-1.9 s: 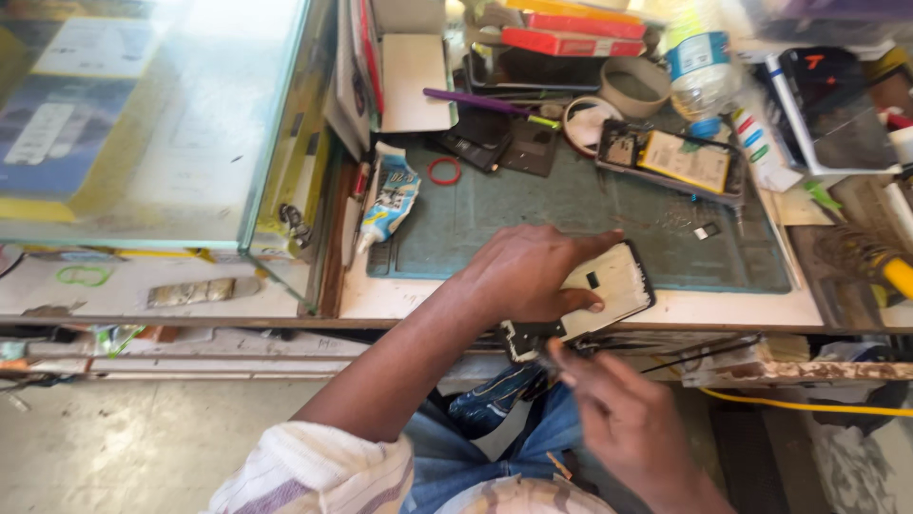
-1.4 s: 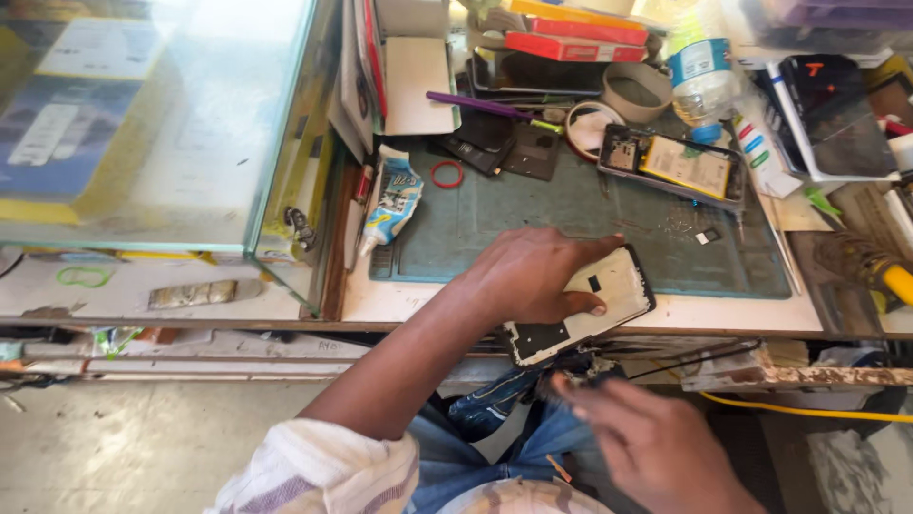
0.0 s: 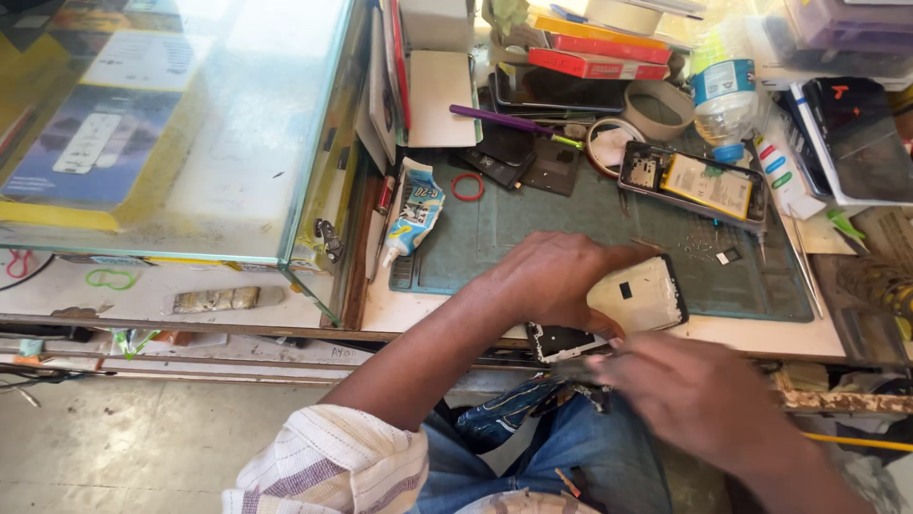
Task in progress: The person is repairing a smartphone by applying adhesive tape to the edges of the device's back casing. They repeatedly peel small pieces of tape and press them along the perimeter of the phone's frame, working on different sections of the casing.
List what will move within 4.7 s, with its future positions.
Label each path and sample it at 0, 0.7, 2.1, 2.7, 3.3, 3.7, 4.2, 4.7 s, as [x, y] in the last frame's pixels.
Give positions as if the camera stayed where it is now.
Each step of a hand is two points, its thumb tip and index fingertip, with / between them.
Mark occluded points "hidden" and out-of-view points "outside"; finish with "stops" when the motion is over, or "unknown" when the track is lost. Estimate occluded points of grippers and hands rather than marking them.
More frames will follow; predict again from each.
small dark cleaning brush: [582, 370] [586, 353] [701, 342] [718, 344] [653, 350] [660, 345] [692, 355] [666, 342]
left hand: [609, 343]/[652, 245] [603, 336]/[661, 246] [610, 310]/[649, 259] [609, 310]/[646, 255] [615, 315]/[656, 261] [615, 316]/[662, 261] [611, 313]/[650, 263] [614, 314]/[653, 264]
right hand: [617, 388]/[599, 373] [624, 373]/[584, 353] [704, 358]/[688, 342] [707, 344]/[709, 341] [661, 367]/[651, 359] [656, 358]/[650, 352] [698, 371]/[704, 355] [694, 355]/[703, 346]

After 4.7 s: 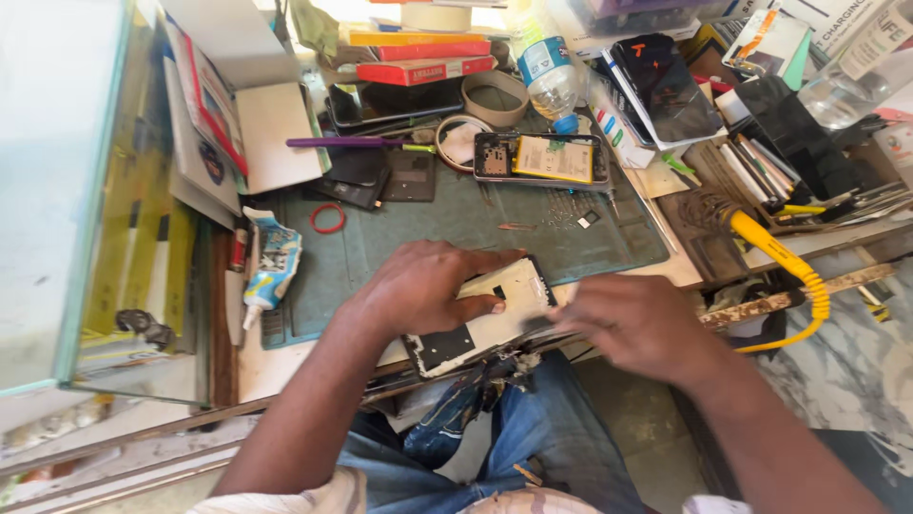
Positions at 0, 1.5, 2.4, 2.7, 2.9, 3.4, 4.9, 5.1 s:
phone frame with silver plate and black edges: [481, 316] [476, 308] [479, 307] [478, 312] [472, 313] [471, 318] [450, 270] [453, 275]
small dark cleaning brush: [553, 321] [600, 93] hidden hidden hidden hidden hidden hidden
left hand: [495, 312]/[519, 253] [493, 292]/[498, 260] [495, 294]/[497, 261] [493, 296]/[495, 264] [487, 297]/[494, 266] [490, 303]/[489, 279] [405, 280]/[415, 269] [410, 283]/[417, 270]
right hand: [579, 326]/[585, 316] [619, 117]/[614, 87] [525, 131]/[509, 128] [496, 79]/[477, 61] [532, 184]/[539, 173] [519, 226]/[521, 215] [462, 254]/[445, 243] [417, 269]/[400, 252]

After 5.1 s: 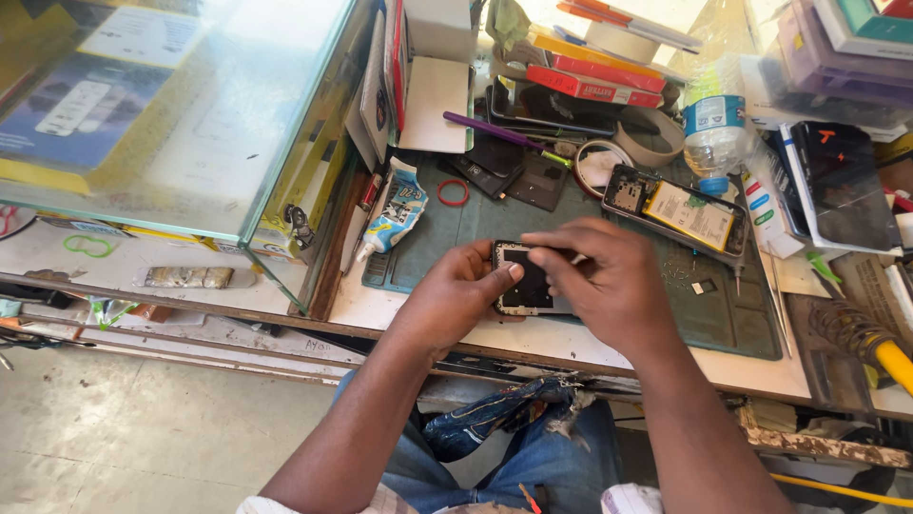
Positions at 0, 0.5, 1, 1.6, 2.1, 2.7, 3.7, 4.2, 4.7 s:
left hand: [521, 270]/[528, 262] [517, 277]/[524, 257] [515, 277]/[524, 253] [515, 277]/[525, 261] [481, 239]/[510, 246] [480, 230]/[515, 251] [485, 257]/[519, 242] [498, 279]/[521, 244] [498, 280]/[520, 244]
right hand: [540, 259]/[530, 238] [527, 243]/[524, 232] [520, 243]/[517, 231] [515, 256]/[516, 245] [524, 266]/[523, 253] [517, 268]/[516, 250] [533, 249]/[522, 228] [526, 248]/[513, 239] [521, 248]/[512, 236]

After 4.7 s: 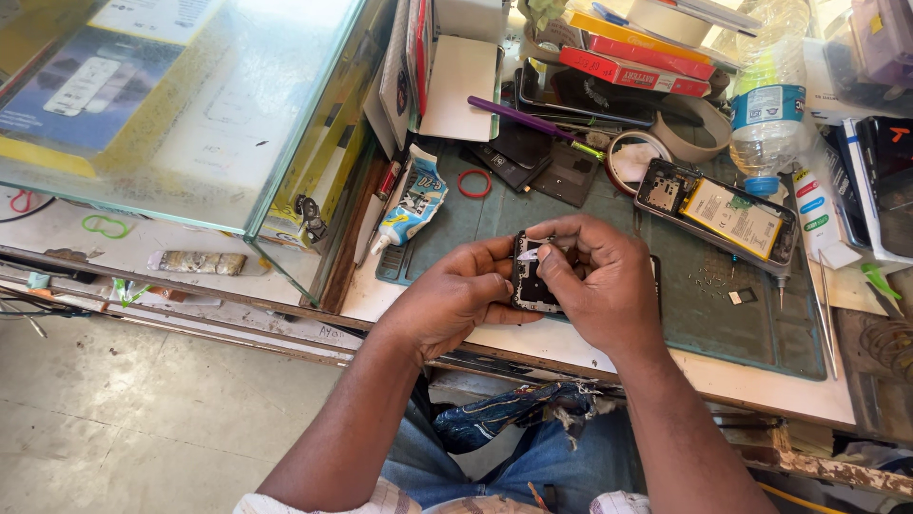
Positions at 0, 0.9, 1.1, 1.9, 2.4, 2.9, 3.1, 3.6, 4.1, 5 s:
left hand: [516, 284]/[543, 244] [512, 284]/[541, 244] [512, 283]/[540, 246] [508, 283]/[526, 240] [509, 282]/[526, 239] [505, 254]/[531, 243] [508, 255]/[530, 243] stops
right hand: [543, 251]/[533, 237] [539, 253]/[541, 244] [539, 256]/[545, 245] [537, 266]/[550, 256] [540, 266]/[556, 256] [554, 285]/[547, 253] [545, 291]/[542, 275] [535, 293]/[535, 279] stops

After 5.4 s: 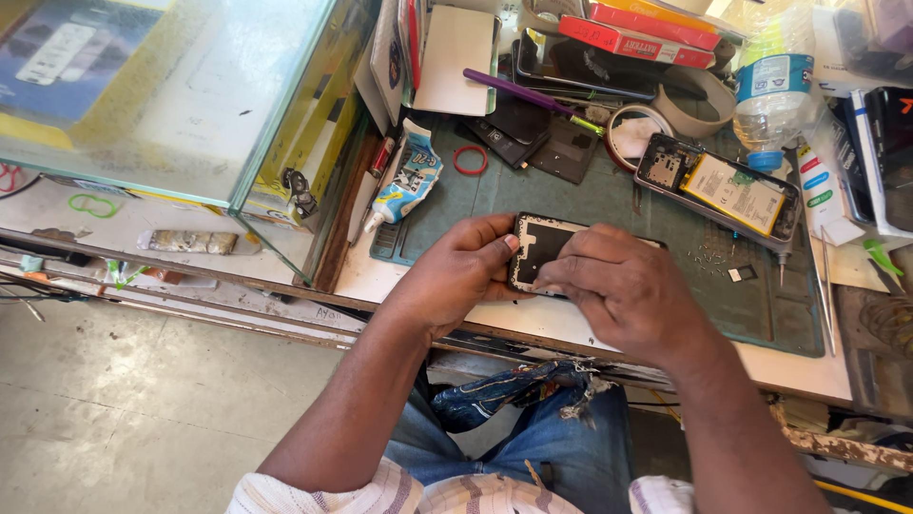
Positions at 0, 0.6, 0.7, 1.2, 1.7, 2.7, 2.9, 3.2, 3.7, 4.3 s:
phone frame with silver plate and black edges: [586, 261] [587, 263] [589, 264] [623, 258] [612, 382] [596, 286] [579, 295] [577, 304] stops
thin small metal blade: hidden hidden hidden hidden hidden [631, 219] [602, 229] [601, 221] [630, 251] hidden
left hand: [515, 237]/[534, 230] [517, 239]/[534, 225] [515, 239]/[538, 228] [523, 296]/[543, 258] [530, 351]/[682, 324] [540, 361]/[513, 244] [535, 370]/[490, 258] [549, 382]/[498, 289] [552, 384]/[499, 277] [549, 380]/[505, 280]
right hand: [568, 287]/[548, 279] [706, 311]/[672, 298] [700, 308]/[688, 294] [741, 247]/[742, 236] [604, 262]/[592, 255] [641, 230]/[636, 217] [613, 238]/[607, 230] [610, 232]/[608, 221] [640, 261]/[642, 249] [621, 261]/[624, 255]

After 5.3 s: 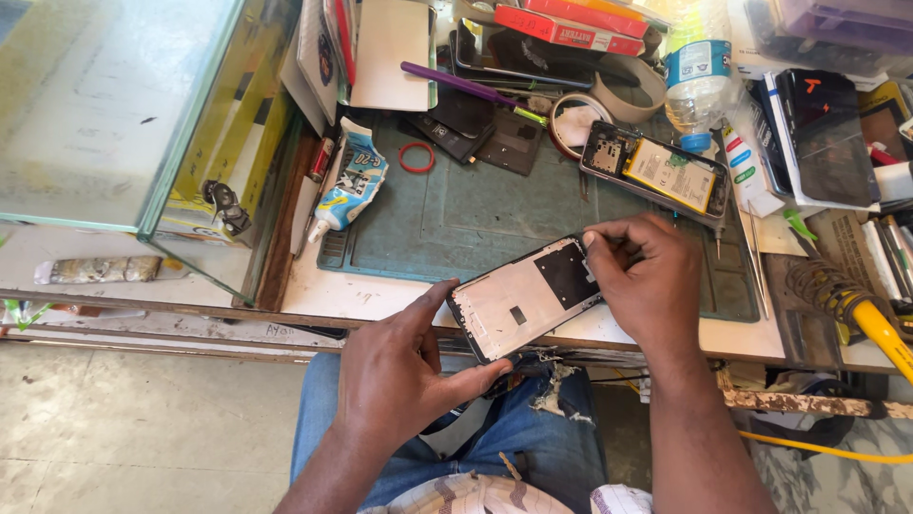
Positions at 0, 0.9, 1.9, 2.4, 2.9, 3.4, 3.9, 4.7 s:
right hand: [591, 237]/[592, 234] [586, 243]/[591, 242] [475, 300]/[480, 290] [476, 309]/[480, 300] [467, 308]/[472, 300] [488, 287]/[494, 284] [490, 293]/[497, 288] [489, 298]/[469, 270]

